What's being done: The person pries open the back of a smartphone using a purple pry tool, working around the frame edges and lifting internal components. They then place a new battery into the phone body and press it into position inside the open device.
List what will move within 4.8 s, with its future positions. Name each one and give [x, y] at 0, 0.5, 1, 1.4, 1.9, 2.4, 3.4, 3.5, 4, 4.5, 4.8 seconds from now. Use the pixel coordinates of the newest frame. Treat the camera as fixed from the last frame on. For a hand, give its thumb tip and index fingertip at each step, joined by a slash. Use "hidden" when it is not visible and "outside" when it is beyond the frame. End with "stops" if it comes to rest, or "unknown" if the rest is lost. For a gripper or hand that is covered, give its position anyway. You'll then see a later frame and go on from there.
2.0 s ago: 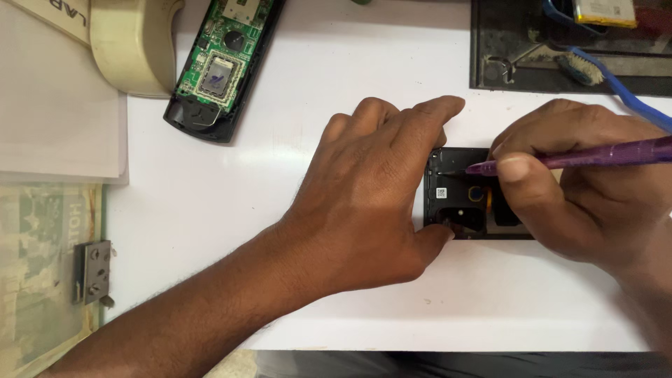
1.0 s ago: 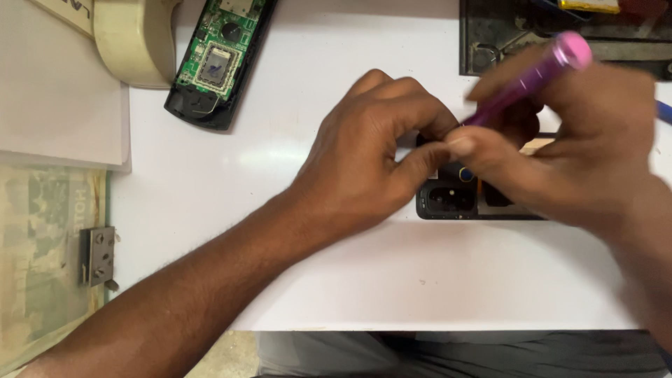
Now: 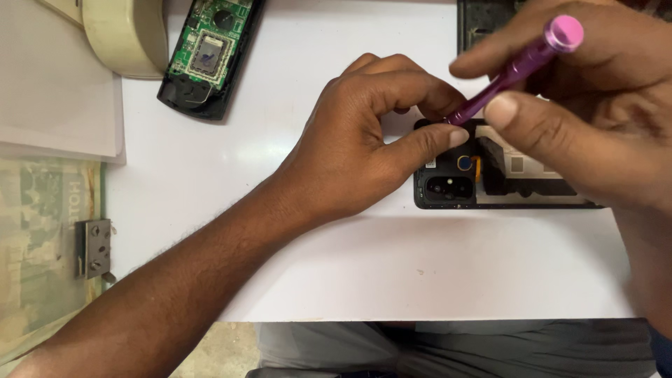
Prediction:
purple precision screwdriver: [509, 76] [512, 82] [510, 79] [507, 85] [509, 72] [512, 85] [516, 82] [517, 85] [531, 49] [542, 19] [542, 20]
left hand: [458, 140]/[457, 123] [464, 137]/[457, 127] [455, 139]/[452, 125] [461, 135]/[457, 124] [454, 134]/[456, 116] [455, 137]/[455, 120] [423, 219]/[418, 123] [426, 218]/[420, 123] [416, 214]/[416, 112] [413, 180]/[403, 121] [413, 173]/[404, 119]
right hand: [488, 108]/[484, 77] [462, 110]/[502, 93] [463, 103]/[468, 95] [452, 111]/[490, 99] [467, 107]/[477, 93] [449, 114]/[488, 105] [457, 116]/[478, 97] [460, 117]/[483, 97] outside/[615, 24] outside/[549, 33] outside/[558, 33]

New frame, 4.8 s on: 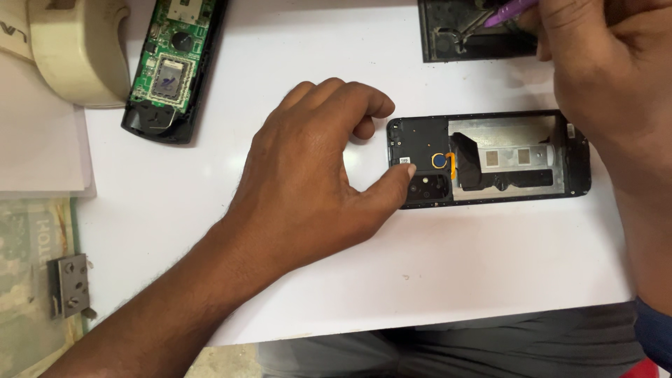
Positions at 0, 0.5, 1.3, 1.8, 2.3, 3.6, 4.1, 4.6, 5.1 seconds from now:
purple precision screwdriver: [510, 11] [505, 42] [501, 56] [501, 57] [499, 60] [540, 84] [538, 89] [524, 96] [507, 92]
left hand: [396, 175]/[381, 122] [391, 139]/[386, 103] [398, 131]/[394, 133] [395, 131]/[393, 135] [396, 131]/[391, 136] [406, 209]/[406, 113] [410, 210]/[406, 111] [429, 197]/[413, 113] [460, 154]/[454, 133]
right hand: outside/[528, 22] [566, 30]/[526, 44] [570, 21]/[527, 59] [562, 24]/[524, 64] [550, 44]/[515, 69] [493, 97]/[502, 96] [492, 107]/[501, 105] [460, 124]/[506, 102] [473, 125]/[487, 103]

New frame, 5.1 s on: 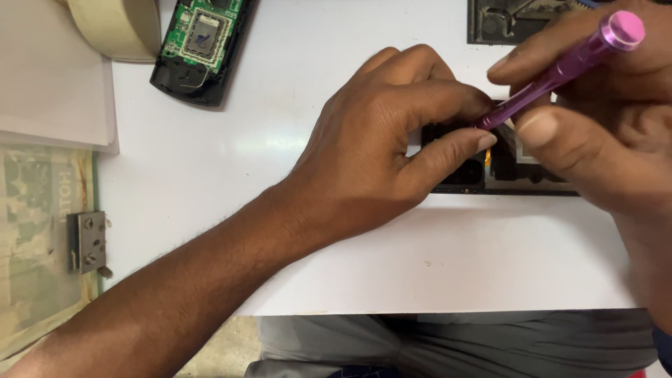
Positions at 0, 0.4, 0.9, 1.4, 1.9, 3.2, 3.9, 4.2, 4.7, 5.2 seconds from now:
purple precision screwdriver: [546, 83] [549, 92] [541, 93] [532, 103] [539, 103] [536, 104] [539, 91] [544, 102] [544, 91] [572, 83]
left hand: [488, 144]/[483, 122] [489, 152]/[492, 131] [486, 149]/[478, 132] [483, 153]/[472, 137] [477, 155]/[478, 138] [476, 152]/[467, 138] [482, 151]/[479, 134] [489, 149]/[483, 133] [493, 146]/[485, 132] [476, 147]/[484, 124]
right hand: [507, 115]/[522, 93] [488, 119]/[528, 97] [490, 119]/[505, 101] [480, 128]/[491, 94] [481, 125]/[528, 115] [482, 130]/[497, 79] [491, 121]/[512, 92] [474, 121]/[533, 111] [595, 95]/[543, 69] [519, 106]/[523, 96]

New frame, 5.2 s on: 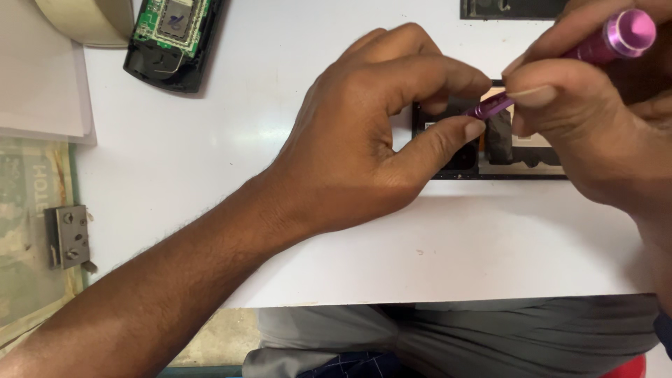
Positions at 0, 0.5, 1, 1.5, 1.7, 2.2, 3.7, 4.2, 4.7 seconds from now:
purple precision screwdriver: [572, 59] [559, 55] [548, 12] outside outside outside [537, 25] [529, 33] [481, 94]
left hand: [471, 130]/[480, 106] [395, 120]/[424, 93] [411, 113]/[425, 88] [411, 116]/[422, 95] [412, 118]/[423, 97] [405, 106]/[412, 83] [433, 104]/[425, 87] [383, 65]/[399, 40] [379, 60]/[391, 32]
right hand: [516, 85]/[521, 75] [540, 70]/[534, 81] outside/[599, 17] outside/[580, 12] outside/[580, 12] outside/[598, 21] outside/[577, 44] outside/[563, 44] [476, 89]/[467, 87]

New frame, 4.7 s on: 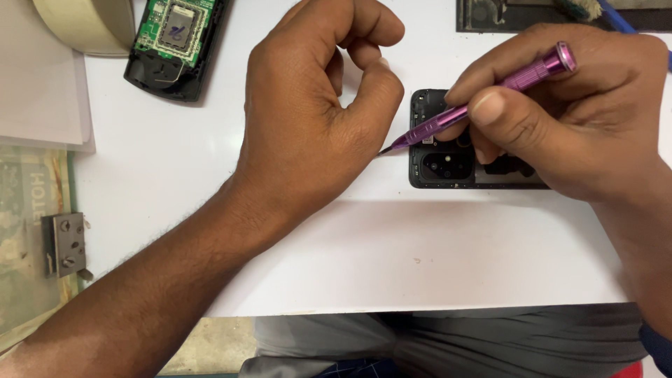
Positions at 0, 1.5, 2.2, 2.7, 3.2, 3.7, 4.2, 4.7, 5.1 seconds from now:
purple precision screwdriver: [478, 104] [476, 103] [532, 32] [532, 28] [528, 41] [533, 38] [531, 41] [533, 36] [536, 35]
left hand: [378, 70]/[389, 43] [378, 62]/[387, 44] [381, 103]/[405, 62] [409, 94]/[409, 88] [409, 90]/[409, 90] [403, 89]/[405, 92] [402, 89]/[404, 95] [395, 93]/[399, 95] [402, 90]/[404, 86]
right hand: [473, 99]/[464, 96] [470, 97]/[463, 90] [650, 4]/[568, 50] [652, 10]/[572, 56] [644, 12]/[571, 56] [648, 19]/[570, 68] [645, 10]/[568, 62] [626, 18]/[564, 45] [638, 14]/[567, 47]

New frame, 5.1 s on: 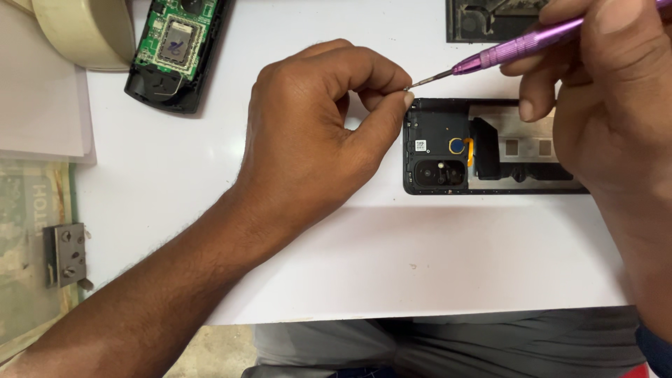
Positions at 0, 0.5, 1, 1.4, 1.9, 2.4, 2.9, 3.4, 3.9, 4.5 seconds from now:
purple precision screwdriver: [527, 43] [546, 57] [565, 112] [558, 115] [559, 113] [550, 112] [580, 110] [583, 88] [567, 89] [496, 130]
black smartphone with open back: [502, 146] [502, 146] [494, 139] [490, 130] [494, 130] [490, 127] [488, 125] [487, 127] [496, 118] [459, 118]
left hand: [397, 99]/[399, 95] [408, 155]/[421, 67] [400, 181]/[434, 64] [396, 170]/[427, 68] [397, 169]/[431, 68] [396, 168]/[427, 67] [395, 166]/[426, 67] [491, 162]/[485, 140] [440, 148]/[466, 121] [385, 153]/[426, 31]
right hand: [625, 22]/[558, 54] [662, 20]/[578, 70] [640, 41]/[592, 89] [602, 71]/[581, 112] [587, 71]/[567, 108] [570, 76]/[558, 107] [507, 134]/[550, 111] [503, 99]/[551, 107] [570, 113]/[576, 91] [531, 133]/[526, 126]

